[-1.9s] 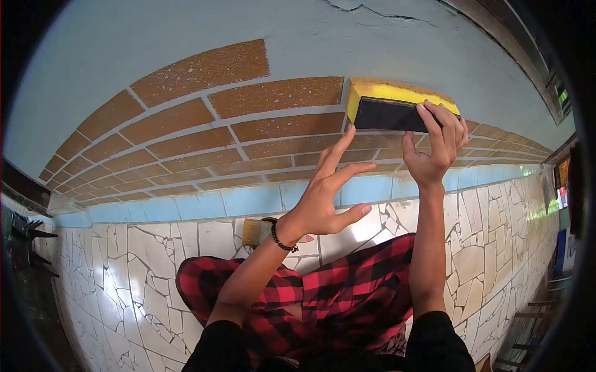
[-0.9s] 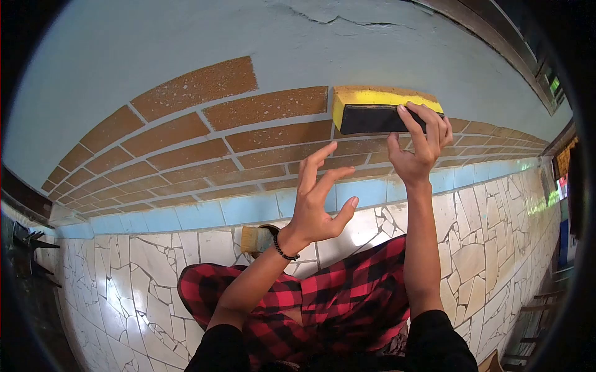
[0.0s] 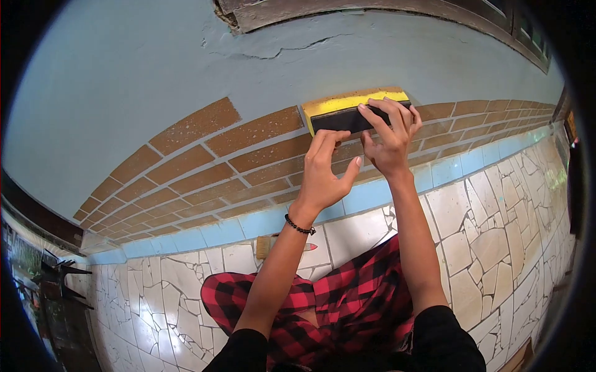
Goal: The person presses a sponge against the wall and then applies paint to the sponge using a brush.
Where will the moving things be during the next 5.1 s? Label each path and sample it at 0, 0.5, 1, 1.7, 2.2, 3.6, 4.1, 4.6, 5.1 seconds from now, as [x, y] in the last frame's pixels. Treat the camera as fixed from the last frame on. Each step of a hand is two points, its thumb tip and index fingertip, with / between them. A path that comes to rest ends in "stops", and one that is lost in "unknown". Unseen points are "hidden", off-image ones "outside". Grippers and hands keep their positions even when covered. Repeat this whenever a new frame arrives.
yellow sponge with black backing: [355, 112] [357, 112] [358, 109] [360, 107] [359, 106] [356, 106] [356, 104] stops
left hand: [355, 159]/[350, 134] [350, 153]/[345, 132] [348, 149]/[340, 126] [349, 141]/[341, 123] [342, 132]/[341, 125] [349, 136]/[340, 121] [352, 133]/[340, 117] [350, 115]/[352, 116] [345, 108]/[351, 114]
right hand: [371, 131]/[359, 109] [372, 129]/[361, 110] [375, 128]/[363, 107] [366, 132]/[381, 122] [358, 122]/[379, 118] [354, 117]/[374, 113] [357, 114]/[375, 109] [366, 113]/[375, 112] [365, 112]/[375, 112]

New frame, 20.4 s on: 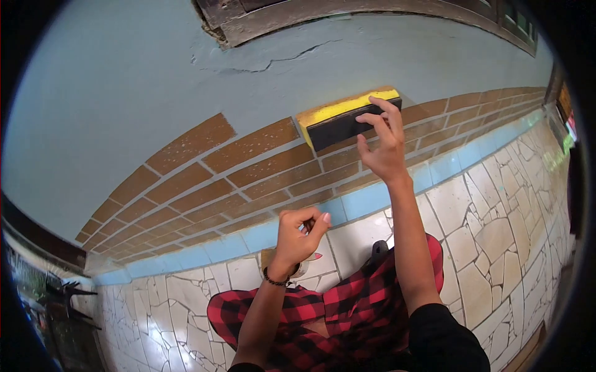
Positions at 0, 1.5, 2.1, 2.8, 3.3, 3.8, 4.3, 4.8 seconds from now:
left hand: [329, 213]/[328, 226] [315, 234]/[319, 235] [316, 235]/[319, 234] [325, 157]/[315, 151] [317, 137]/[308, 140] [309, 130]/[303, 134] [309, 127]/[305, 132] [315, 130]/[307, 136]
right hand: [365, 136]/[362, 119] [365, 133]/[351, 108] [364, 134]/[351, 109] [366, 135]/[353, 110] [367, 134]/[353, 108] stops

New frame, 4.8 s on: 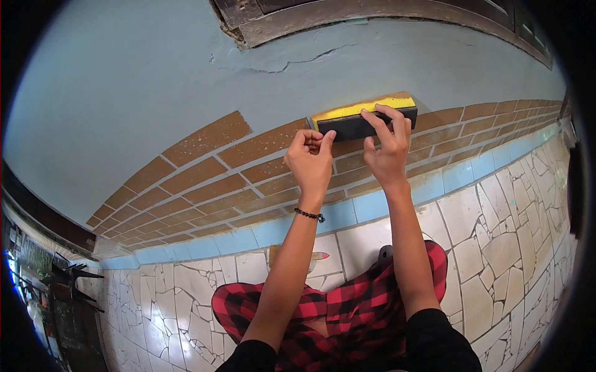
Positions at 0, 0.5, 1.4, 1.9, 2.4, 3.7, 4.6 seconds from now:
left hand: [330, 132]/[321, 138] [330, 127]/[322, 136] [361, 146]/[348, 138] [366, 149]/[352, 141] [366, 150]/[354, 137] [363, 145]/[348, 129] [344, 146]/[344, 134]
right hand: [376, 137]/[364, 111] [376, 136]/[363, 109] [375, 135]/[384, 128] [371, 136]/[385, 132] [363, 125]/[379, 125] [360, 123]/[378, 124] [358, 123]/[375, 125]

